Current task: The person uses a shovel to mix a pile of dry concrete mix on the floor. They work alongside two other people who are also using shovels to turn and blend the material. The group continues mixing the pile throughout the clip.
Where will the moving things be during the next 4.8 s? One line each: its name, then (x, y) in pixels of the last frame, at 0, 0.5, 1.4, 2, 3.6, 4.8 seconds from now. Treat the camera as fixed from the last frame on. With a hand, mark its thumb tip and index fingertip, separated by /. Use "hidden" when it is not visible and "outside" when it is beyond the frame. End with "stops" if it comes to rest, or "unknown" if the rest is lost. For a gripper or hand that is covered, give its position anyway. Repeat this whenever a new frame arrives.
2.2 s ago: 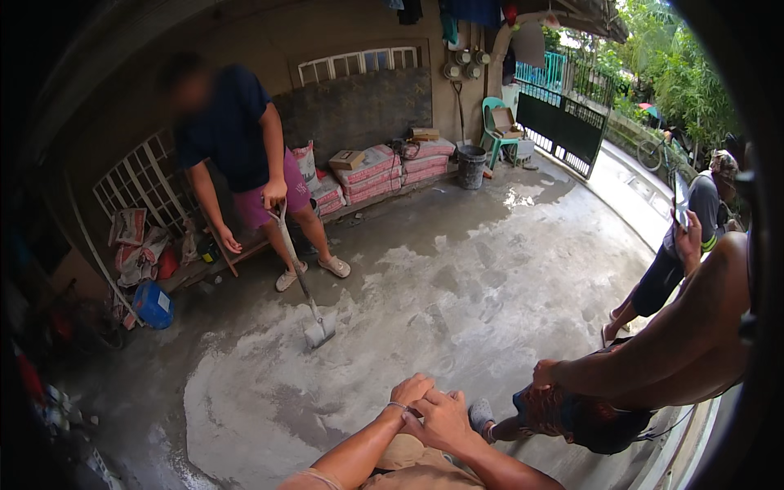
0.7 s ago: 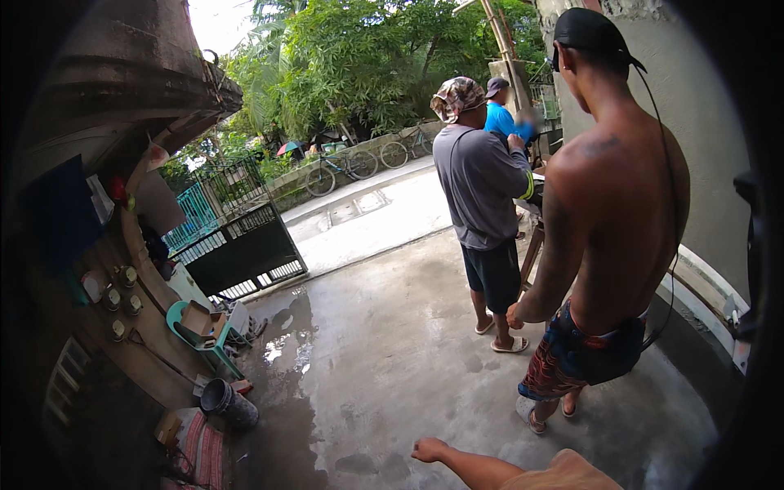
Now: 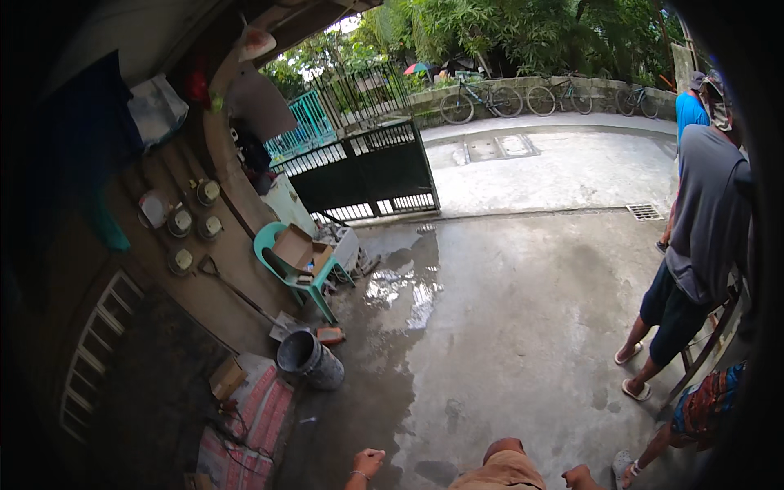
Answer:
square-blade shovel with dark D-handle: (254, 305) (254, 305) (254, 305) (251, 303) hidden outside
left hand: (382, 452)/(380, 457) (370, 437)/(373, 443) (333, 389)/(339, 394) (388, 344)/(399, 340) (477, 355)/(471, 358) (521, 477)/(524, 472)
right hand: (558, 482)/(569, 478) (466, 322)/(472, 323) (364, 297)/(373, 297) (231, 287)/(233, 288) unknown

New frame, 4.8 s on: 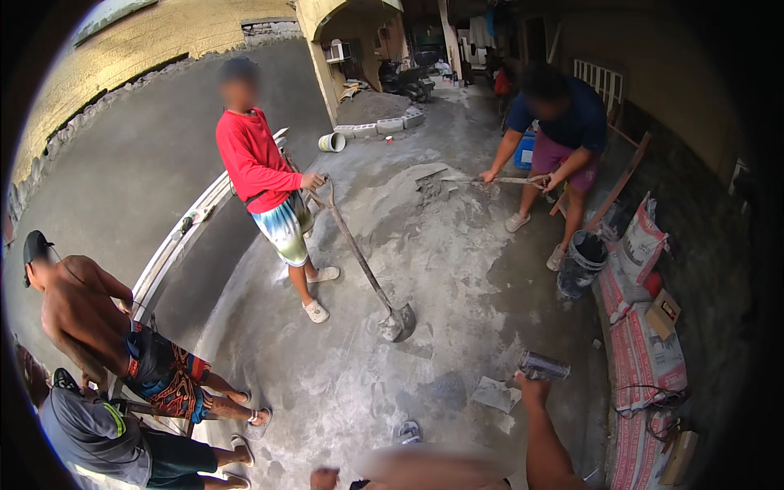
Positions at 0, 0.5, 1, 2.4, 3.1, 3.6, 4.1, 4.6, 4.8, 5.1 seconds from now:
square-blade shovel with dark D-handle: (514, 383) (511, 365) (528, 352) (530, 280) (512, 229) (485, 222) (407, 268) (359, 339) (353, 337) (339, 272)
right hand: (517, 373)/(532, 366) (521, 355)/(531, 350) (543, 342)/(553, 336) (544, 270)/(549, 270) (518, 222)/(523, 222) (480, 216)/(482, 216) (407, 254)/(400, 244) (383, 252)/(377, 248) (391, 201)/(390, 195) (349, 205)/(349, 198)

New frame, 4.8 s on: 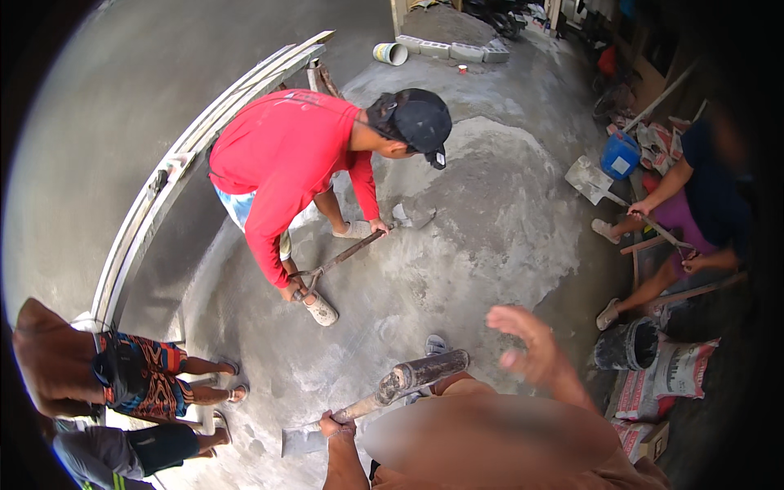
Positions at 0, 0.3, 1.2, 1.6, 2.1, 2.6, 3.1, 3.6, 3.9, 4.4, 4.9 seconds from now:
square-blade shovel with dark D-handle: (358, 409) (352, 397) (288, 387) (320, 381) (397, 394) (439, 399) (434, 391) (382, 322) (382, 343) (349, 410) (359, 339)
left hand: (327, 409)/(331, 409) (323, 404)/(326, 403) (295, 375)/(298, 378) (335, 366)/(343, 370) (303, 374)/(301, 375) (305, 383)/(302, 384) (339, 324)/(343, 313) (315, 339)/(314, 342) (391, 341)/(390, 356) (346, 439)/(341, 441) (369, 344)/(367, 346)
right hand: (488, 365)/(488, 318) (398, 367)/(402, 319) (260, 411)/(270, 398) (284, 431)/(290, 419) (400, 429)/(428, 418) (432, 425)/(458, 415) (419, 423)/(449, 417) (383, 358)/(404, 368) (353, 462)/(348, 464) outside (318, 419)/(314, 421)

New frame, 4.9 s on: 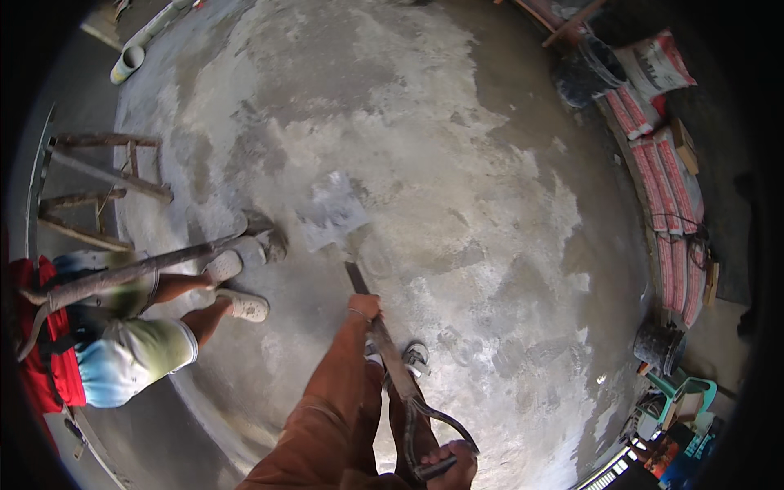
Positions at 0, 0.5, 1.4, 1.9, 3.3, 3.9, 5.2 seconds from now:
square-blade shovel with dark D-handle: (370, 316) (465, 381) (408, 352) (437, 380) (394, 340) (260, 199) (191, 140)
left hand: (380, 302)/(382, 305) (484, 411)/(481, 414) (433, 373)/(432, 379) (457, 399)/(448, 403) (416, 356)/(405, 363) (285, 221)/(285, 231) (218, 152)/(215, 159)
right hand: (453, 446)/(452, 451) outside outside outside (514, 471)/(496, 483) (312, 301)/(300, 318) (246, 304)/(249, 310)

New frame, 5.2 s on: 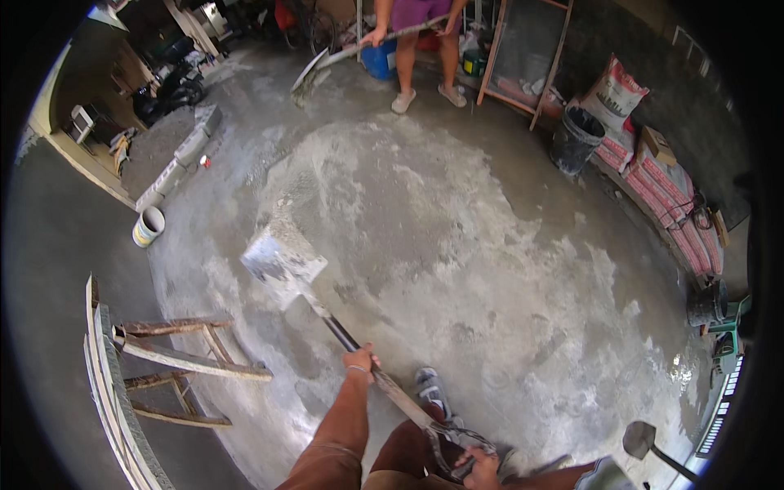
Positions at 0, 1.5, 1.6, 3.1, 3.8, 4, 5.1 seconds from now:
square-blade shovel with dark D-handle: (345, 339) (279, 265) (277, 260) (263, 280) (290, 336) (314, 367) (250, 257)
left hand: (370, 342)/(367, 348) (295, 285)/(280, 284) (292, 284)/(278, 283) (278, 288)/(278, 292) (315, 346)/(314, 350) (337, 375)/(338, 379) (263, 265)/(259, 268)
right hand: (472, 444)/(475, 447) (347, 411)/(344, 415) (347, 411)/(344, 414) (312, 375)/(313, 378) (390, 448)/(383, 455) (403, 478)/(399, 483) (296, 347)/(291, 351)

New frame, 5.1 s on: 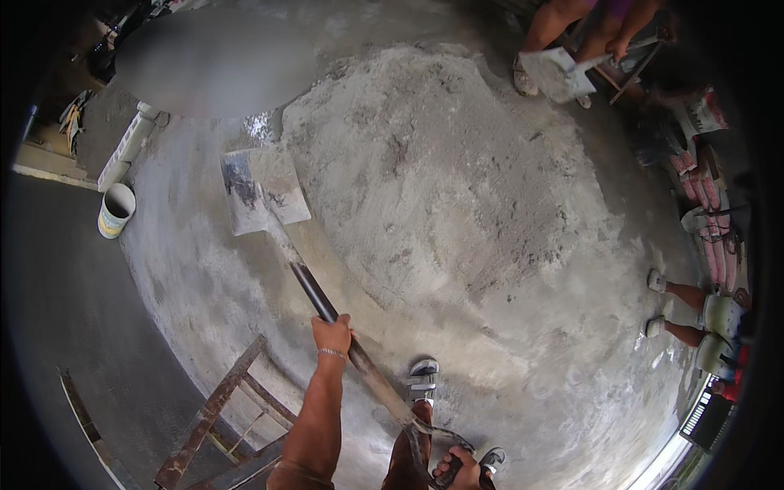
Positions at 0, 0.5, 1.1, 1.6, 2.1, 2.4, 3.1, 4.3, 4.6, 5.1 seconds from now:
square-blade shovel with dark D-handle: (321, 304) (398, 326) (508, 460) (530, 448) (486, 427) (544, 406) (548, 444) (612, 366) (569, 418) (595, 324)
left hand: (346, 313)/(337, 318) (436, 358)/(422, 359) (508, 448)/(506, 450) (531, 446)/(526, 452) (478, 413)/(475, 416) (523, 373)/(515, 384) (545, 451)/(543, 454) (604, 361)/(600, 365) (564, 432)/(561, 434) (581, 320)/(580, 323)
right hand: (454, 445)/(451, 453) (471, 485)/outside outside outside outside outside outside outside outside (620, 441)/(620, 443)

